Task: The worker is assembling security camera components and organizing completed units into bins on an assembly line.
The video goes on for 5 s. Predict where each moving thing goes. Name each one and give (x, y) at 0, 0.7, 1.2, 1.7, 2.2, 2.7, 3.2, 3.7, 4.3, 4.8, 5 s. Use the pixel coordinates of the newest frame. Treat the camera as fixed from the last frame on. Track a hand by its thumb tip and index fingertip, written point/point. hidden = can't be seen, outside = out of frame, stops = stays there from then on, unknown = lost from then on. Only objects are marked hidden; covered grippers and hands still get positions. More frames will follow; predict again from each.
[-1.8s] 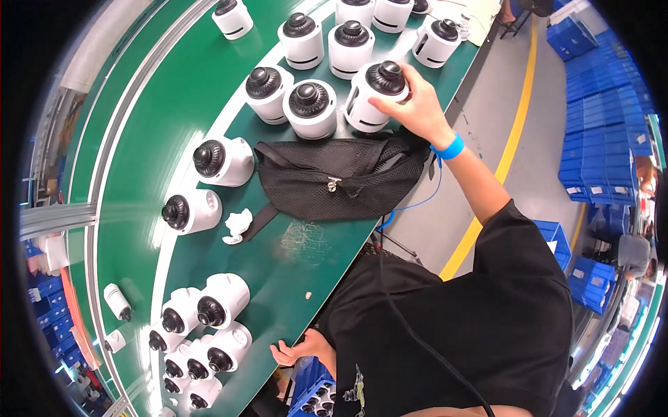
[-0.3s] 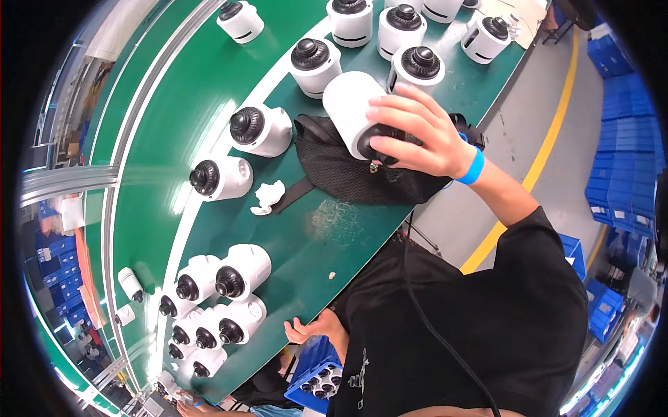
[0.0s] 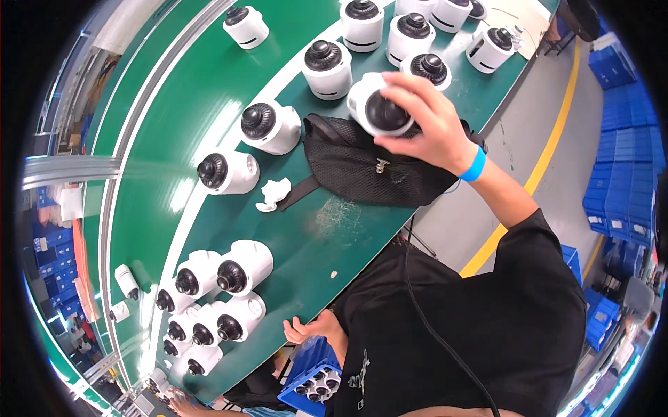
white dome camera with black top: (380, 105) (379, 79) (373, 85) stops
white dome camera with black top: (245, 27) (245, 27) (245, 27) (245, 27) (245, 27) (190, 106) (169, 232) (339, 207) (354, 152) (340, 139) (334, 150)
left hand: (307, 299)/(291, 320) (321, 305)/(297, 312) (261, 300)/(232, 324) (309, 317)/(290, 309) (244, 330)/(238, 308) (197, 102)/(179, 82) (184, 311)/(88, 317) (327, 281)/(284, 261) (348, 233)/(284, 232) (338, 224)/(282, 226) (337, 228)/(280, 229)
right hand: (384, 135)/(385, 90) (374, 81)/(388, 45) (406, 112)/(404, 90) (344, 221)/(342, 221) (336, 240)/(331, 236) (330, 241)/(333, 237) (343, 233)/(343, 230) (348, 236)/(332, 215) (335, 225)/(330, 171) (331, 214)/(321, 166) (324, 224)/(310, 180)

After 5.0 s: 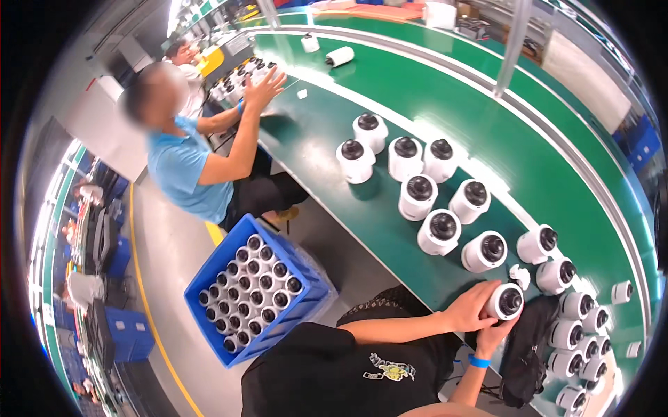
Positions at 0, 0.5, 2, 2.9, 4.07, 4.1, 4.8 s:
white dome camera with black top: (503, 301) (483, 292) (476, 290) (479, 289) (478, 292) stops
left hand: (491, 321)/(498, 280) (479, 312)/(486, 276) (473, 312)/(480, 275) (473, 309)/(482, 274) (475, 310)/(483, 278) (475, 310)/(482, 278) (478, 316)/(485, 281)
right hand: (484, 308)/(518, 299) (477, 305)/(512, 295) (469, 304)/(508, 291) stops

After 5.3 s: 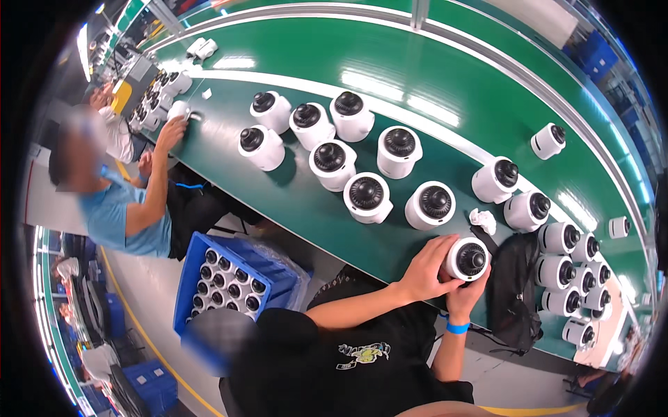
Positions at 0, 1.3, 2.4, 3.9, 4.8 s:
left hand: (460, 280)/(457, 236) (461, 282)/(460, 238) (457, 278)/(452, 235) (461, 348)/(466, 323) (427, 359)/(461, 327)
right hand: (445, 268)/(480, 251) (443, 269)/(485, 251) (447, 274)/(484, 248) (543, 299)/(561, 284) (519, 330)/(537, 312)

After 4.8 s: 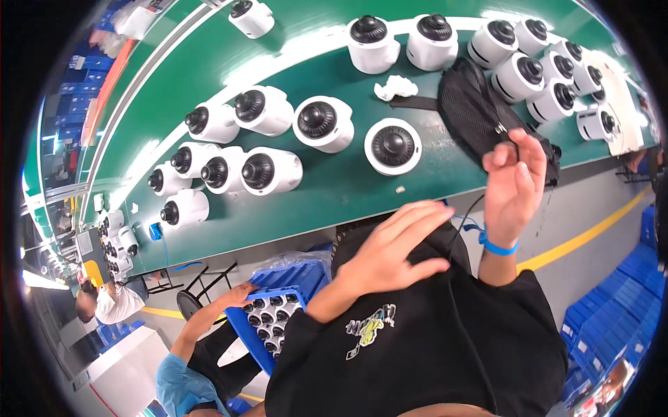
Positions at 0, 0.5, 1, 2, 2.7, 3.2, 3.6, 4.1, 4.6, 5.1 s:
white dome camera with black top: (252, 18) (238, 23) (225, 38) (311, 66) stops
white dome camera with black top: outside outside outside outside outside (104, 223) (188, 293) (160, 280) (207, 230) (203, 213)
left hand: (444, 268)/(450, 213) (237, 21)/outside (223, 42)/(211, 26) outside outside (123, 249)/(79, 230) (155, 305)/(151, 272) (160, 300)/(158, 252) (212, 230)/(186, 228) (265, 233)/(248, 231)
right hand: (522, 169)/(528, 135) (455, 160)/(458, 149) (450, 162)/(455, 152) (440, 161)/(446, 155) (421, 160)/(431, 152) (438, 157)/(441, 149) (443, 157)/(444, 149) (445, 155)/(446, 148) (443, 160)/(445, 153) (435, 169)/(438, 158)

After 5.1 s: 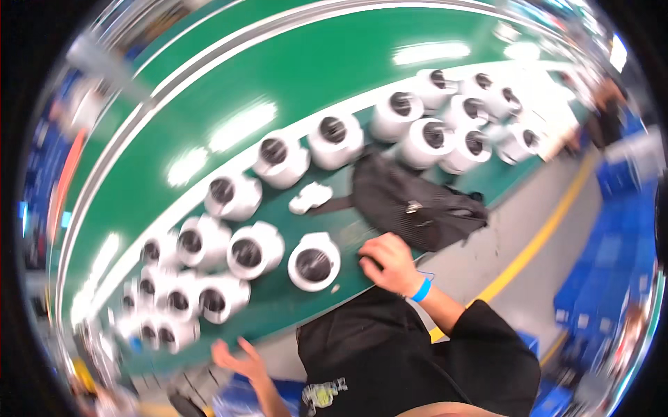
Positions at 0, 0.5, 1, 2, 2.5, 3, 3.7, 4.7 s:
left hand: (235, 341)/(220, 342) (272, 338)/(252, 330) (259, 325)/(245, 318) (255, 337)/(247, 323) (259, 339)/(249, 326) (260, 331)/(253, 321) (255, 330)/(249, 316) (250, 334)/(243, 324)
right hand: (365, 262)/(365, 253) (375, 257)/(375, 251) (378, 252)/(380, 248) (377, 253)/(379, 249) (378, 254)/(380, 251) (384, 247)/(384, 243) (384, 239)/(384, 237) (425, 248)/(469, 204)

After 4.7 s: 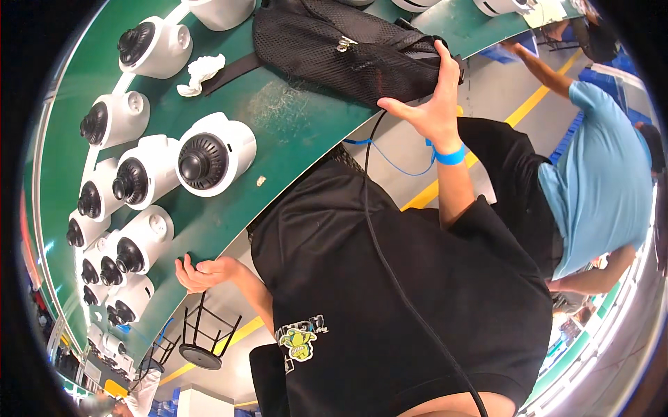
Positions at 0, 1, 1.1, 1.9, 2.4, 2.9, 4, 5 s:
black mesh waist bag: (347, 50) (328, 45) (330, 47) stops
left hand: (195, 266)/(185, 257) (195, 266)/(185, 256) (197, 267)/(187, 256) (205, 258)/(195, 248) (202, 250)/(190, 247) (199, 257)/(192, 240) (225, 249)/(204, 254) (116, 295)/(108, 284)
right hand: (377, 102)/(435, 42) (346, 79)/(423, 45) (347, 80)/(424, 45) (359, 90)/(434, 48) (335, 115)/(328, 113) (297, 123)/(301, 117) (300, 121)/(302, 117) (288, 141)/(291, 130)

